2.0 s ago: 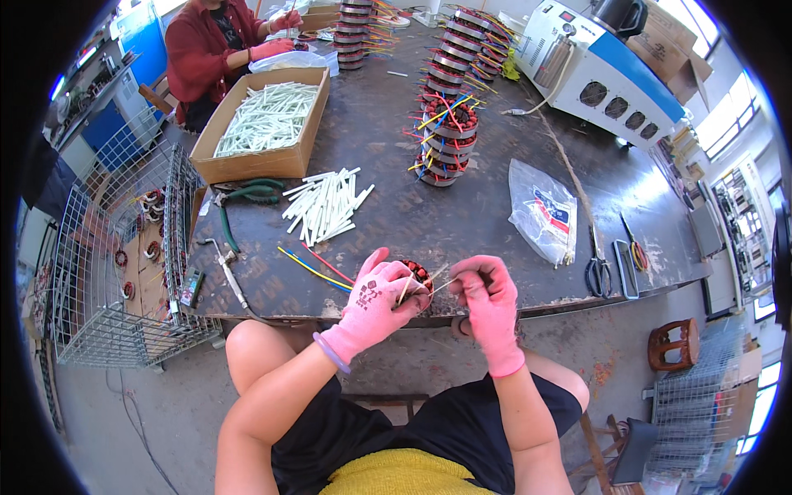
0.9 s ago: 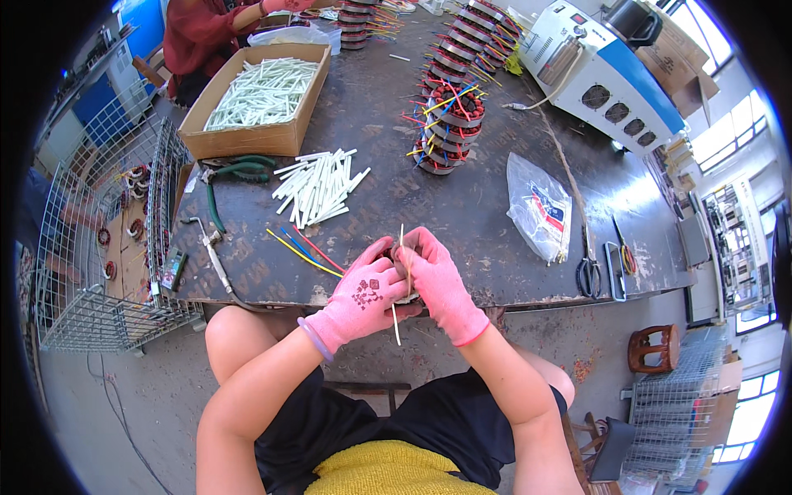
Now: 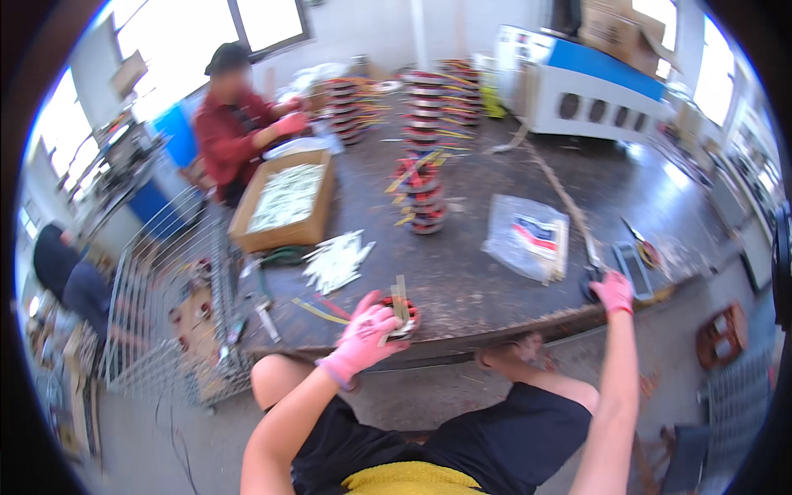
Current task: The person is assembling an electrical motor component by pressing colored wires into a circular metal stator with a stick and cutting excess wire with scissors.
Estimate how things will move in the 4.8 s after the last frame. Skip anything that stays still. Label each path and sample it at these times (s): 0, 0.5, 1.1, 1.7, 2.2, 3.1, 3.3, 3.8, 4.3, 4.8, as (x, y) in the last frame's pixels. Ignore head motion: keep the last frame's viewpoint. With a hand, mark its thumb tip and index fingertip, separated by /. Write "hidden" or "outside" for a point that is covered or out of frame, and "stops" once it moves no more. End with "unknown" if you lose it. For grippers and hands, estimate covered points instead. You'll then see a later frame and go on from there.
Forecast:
red-wound stator with white-sleeved leads: (396, 318) (422, 330) (406, 317) stops
large dark-handled scissors: (593, 272) (602, 284) (438, 384) (416, 380) (413, 379) (410, 376) (410, 376) (407, 377) (400, 371) (397, 378)
thin cream tie offcuts: hidden hidden hidden (343, 333) (342, 331) (343, 330) (343, 330) (336, 317) stops
left hand: (407, 347)/(402, 328) (396, 348)/(413, 334) (386, 360)/(376, 344) (361, 329)/(370, 333) (361, 330)/(369, 333) unknown
right hand: (590, 284)/(603, 283) (586, 297)/(584, 287) (451, 397)/(428, 409) (426, 387)/(406, 409) (419, 386)/(404, 410) (415, 378)/(402, 406) (414, 378)/(401, 405) (416, 387)/(396, 407) (407, 374)/(385, 401) (402, 384)/(387, 412)

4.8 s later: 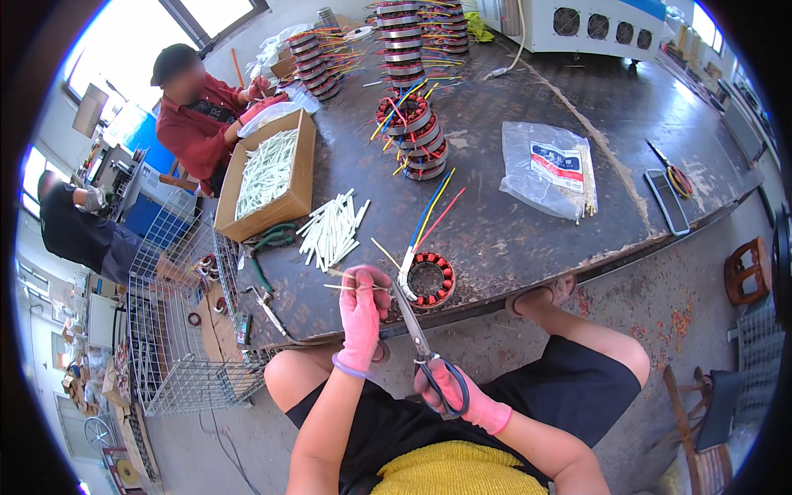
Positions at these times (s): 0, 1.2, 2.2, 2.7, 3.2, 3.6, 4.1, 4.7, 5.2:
red-wound stator with white-sleeved leads: (428, 280) (428, 280) (428, 280) (458, 259) (285, 262) (214, 321) hidden hidden hidden
large dark-handled scissors: (426, 356) (477, 324) (636, 220) stops
red-wound stator with loose colored leads: (405, 115) (405, 115) (405, 115) (405, 115) (405, 115) (405, 115) (405, 115) (405, 115) (393, 243)
left hand: (367, 270)/(374, 271) (357, 260)/(375, 266) (224, 261)/(193, 266) (456, 291)/(454, 281) (318, 290)/(318, 274) (227, 318)/(215, 316) (258, 243)/(224, 220) (402, 278)/(357, 241) (310, 251)/(268, 233)
right hand: (433, 360)/(419, 390) (484, 334)/(461, 356) (530, 239)/(534, 235) (482, 245)/(492, 239) (388, 241)/(377, 221) (387, 292)/(377, 279) (379, 291)/(372, 283) (440, 138)/(424, 108) (445, 259)/(415, 251)

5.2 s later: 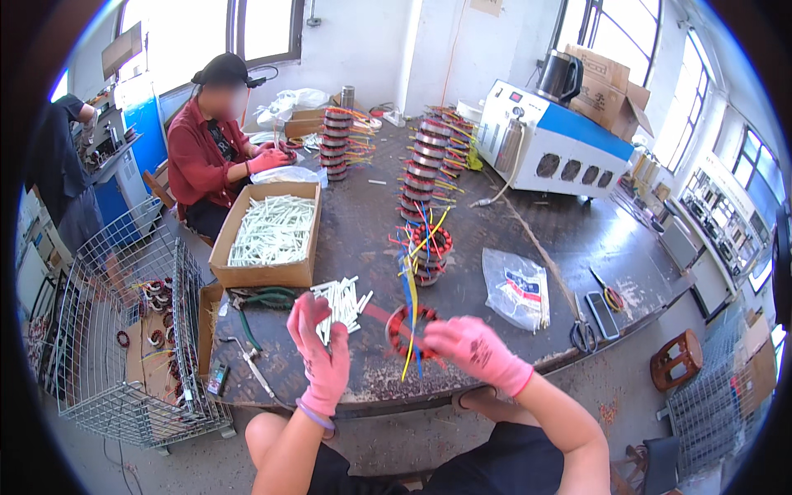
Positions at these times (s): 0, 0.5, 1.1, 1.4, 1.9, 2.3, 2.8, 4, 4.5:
red-wound stator with loose colored leads: (412, 332) (412, 366) (411, 360) (412, 356) (416, 357) (415, 358) (417, 358) (422, 355) (416, 359)
left hand: (340, 323)/(305, 295) (367, 332)/(358, 308) (395, 367)/(377, 351) (415, 383)/(410, 372) (420, 377)/(417, 365) (415, 378)/(411, 365) (424, 380)/(419, 370) (426, 372)/(427, 362) (421, 365)/(417, 366)
right hand: (446, 350)/(428, 341) (420, 366)/(428, 364) (422, 350)/(418, 356) (421, 350)/(415, 351) (430, 342)/(425, 339) (432, 357)/(427, 348) (431, 363)/(428, 358) (440, 343)/(428, 343) (409, 419)/(410, 397)

